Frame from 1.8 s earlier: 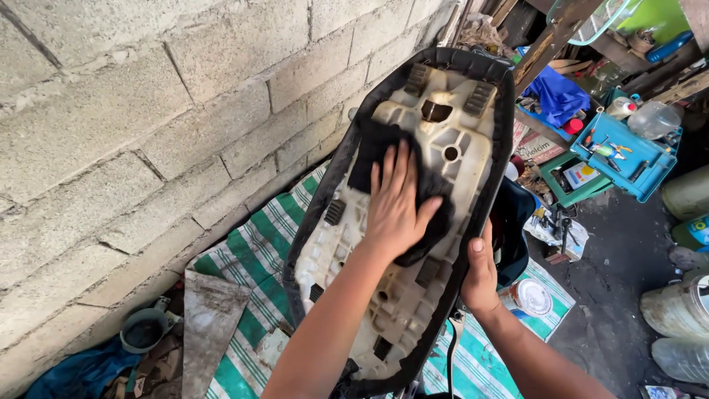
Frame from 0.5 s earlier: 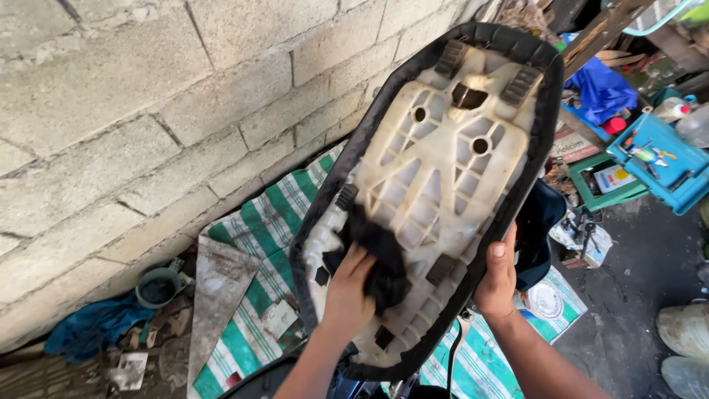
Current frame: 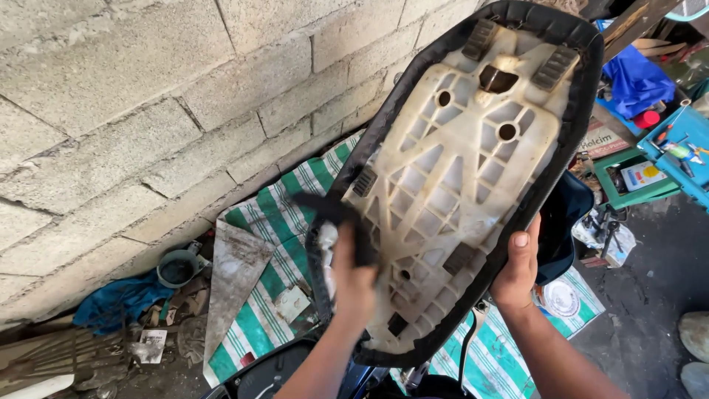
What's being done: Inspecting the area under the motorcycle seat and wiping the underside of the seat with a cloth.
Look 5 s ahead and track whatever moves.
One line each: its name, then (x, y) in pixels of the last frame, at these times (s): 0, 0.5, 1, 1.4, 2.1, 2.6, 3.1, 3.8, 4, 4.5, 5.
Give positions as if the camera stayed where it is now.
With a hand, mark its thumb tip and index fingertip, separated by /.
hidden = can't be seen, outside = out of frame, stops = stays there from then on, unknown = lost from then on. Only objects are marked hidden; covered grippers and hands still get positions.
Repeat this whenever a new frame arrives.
black cloth: (338, 219) (367, 184) (333, 230) (340, 225) (338, 222) (350, 229) (370, 188) (380, 195) (379, 196) (387, 202) (421, 213)
left hand: (377, 264)/(349, 232) (449, 195)/(403, 141) (375, 268)/(336, 235) (394, 250)/(366, 207) (392, 248)/(373, 207) (419, 252)/(395, 205) (441, 218)/(417, 162) (437, 253)/(432, 202) (445, 262)/(436, 206) (435, 245)/(439, 203) (475, 283)/(487, 219)

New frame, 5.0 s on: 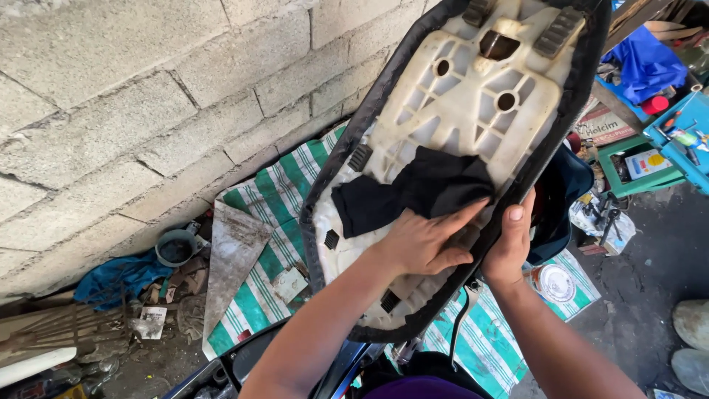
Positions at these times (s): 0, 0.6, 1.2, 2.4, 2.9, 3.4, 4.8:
black cloth: (419, 188) (386, 205) (325, 278) (339, 285) (322, 205) (362, 252) (378, 267)
left hand: (471, 259)/(485, 195) (429, 272)/(436, 223) (345, 288)/(341, 278) (335, 285)/(329, 276) (347, 219)/(333, 197) (395, 272)/(386, 247) (392, 291)/(398, 266)
right hand: (519, 210)/(528, 168) (514, 212)/(521, 169) (517, 213)/(511, 167) unknown

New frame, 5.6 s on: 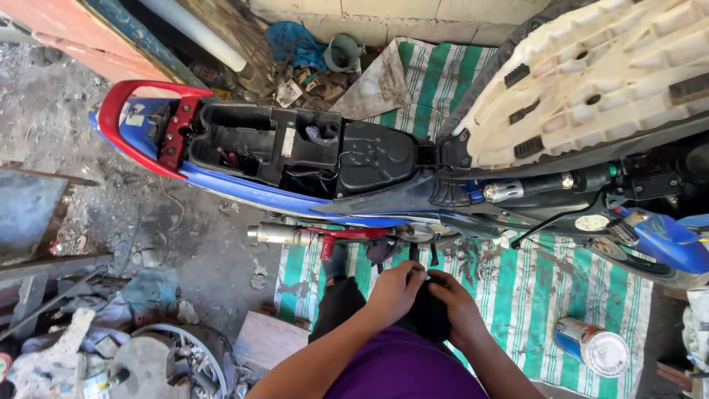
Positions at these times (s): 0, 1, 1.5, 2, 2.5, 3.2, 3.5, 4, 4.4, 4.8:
black cloth: (427, 301) (415, 167) (397, 171) (418, 164) (409, 89) (382, 157) (351, 153) (266, 136) (248, 157) (267, 140)
left hand: (422, 271)/(420, 267) (150, 100)/(123, 84) (137, 99)/(110, 88) (140, 102)/(106, 90) (137, 102)/(104, 95) (145, 101)/(108, 91) (149, 100)/(113, 88) (151, 98)/(117, 85) stops
right hand: (431, 284)/(425, 271) (387, 186)/(396, 166) (375, 183)/(400, 172) (402, 179)/(419, 161) (422, 113)/(413, 91) (374, 188)/(367, 173) (349, 155)/(341, 143) (272, 155)/(259, 141) (263, 165)/(242, 146) (276, 156)/(267, 142)

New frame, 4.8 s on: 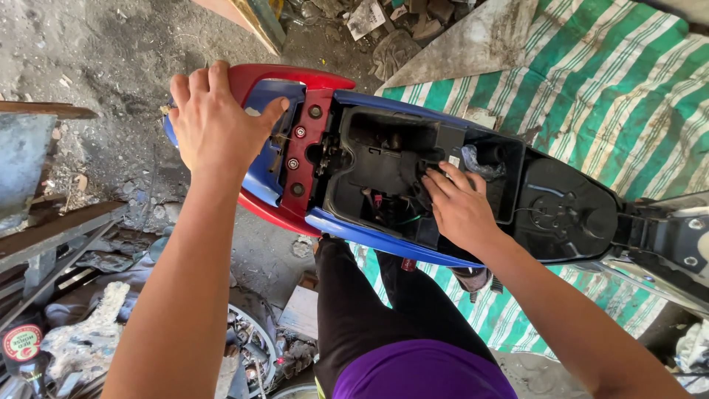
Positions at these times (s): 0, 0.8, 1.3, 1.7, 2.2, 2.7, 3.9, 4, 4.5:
black cloth: (421, 172) (388, 166) (372, 173) (348, 187) (350, 182) (350, 188) (373, 167) (376, 163) (388, 175)
right hand: (431, 199)/(422, 177) (396, 174)/(371, 158) (384, 184)/(362, 177) (358, 190)/(342, 177) (351, 205)/(339, 181) (348, 199)/(348, 173) (374, 186)/(356, 166) (371, 178)/(354, 157) (395, 180)/(392, 160)

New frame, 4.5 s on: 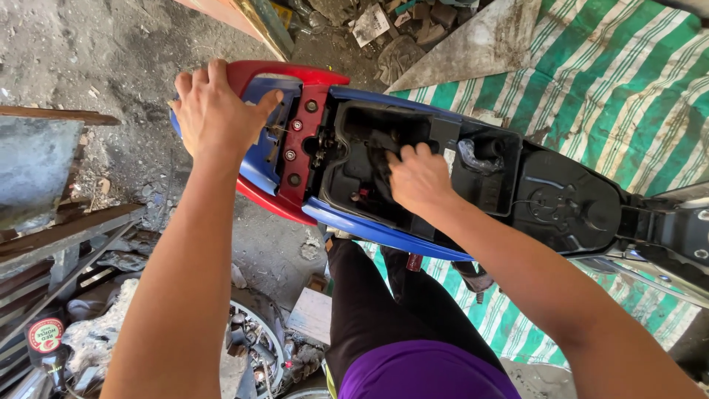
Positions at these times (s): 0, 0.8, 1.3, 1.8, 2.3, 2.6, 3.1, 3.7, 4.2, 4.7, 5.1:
black cloth: (384, 168) (525, 165) (409, 172) (416, 139) (378, 126) (411, 133) (377, 132) (365, 129) (361, 123) (363, 122) (390, 125)
right hand: (391, 173)/(388, 154) (531, 153)/(546, 141) (421, 194)/(416, 186) (423, 138)/(423, 130) (376, 122)/(370, 71) (428, 126)/(444, 105) (392, 153)/(388, 141) (353, 138)/(349, 119) (372, 122)/(377, 116) (342, 130)/(353, 122) (375, 140)/(393, 118)

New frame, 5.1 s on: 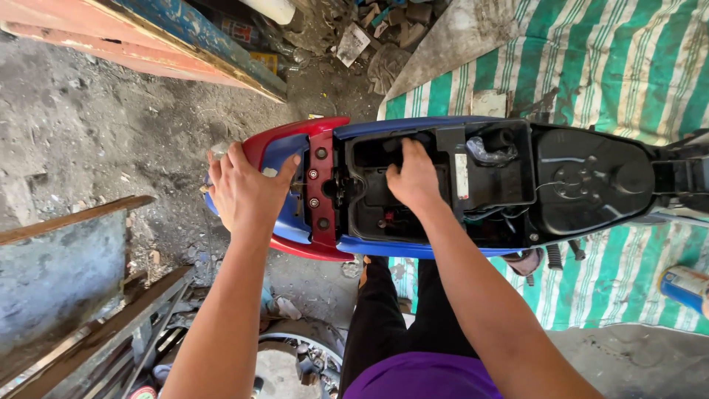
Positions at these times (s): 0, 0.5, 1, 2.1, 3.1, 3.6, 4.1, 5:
black cloth: (401, 147) (412, 141) (414, 146) (488, 130) (480, 127) (530, 173) (465, 209) (453, 219)
left hand: (297, 155)/(238, 145) (295, 155)/(236, 145) (296, 154)/(238, 145) (288, 160)/(229, 149) (280, 161)/(223, 149) (286, 163)/(230, 152) (286, 163)/(230, 155) (291, 161)/(235, 150)
right hand: (390, 166)/(402, 140) (383, 165)/(399, 156) (375, 181)/(409, 160) (498, 127)/(491, 134) (450, 126)/(463, 136) (543, 191)/(543, 170) (455, 232)/(464, 219) (455, 241)/(451, 229)

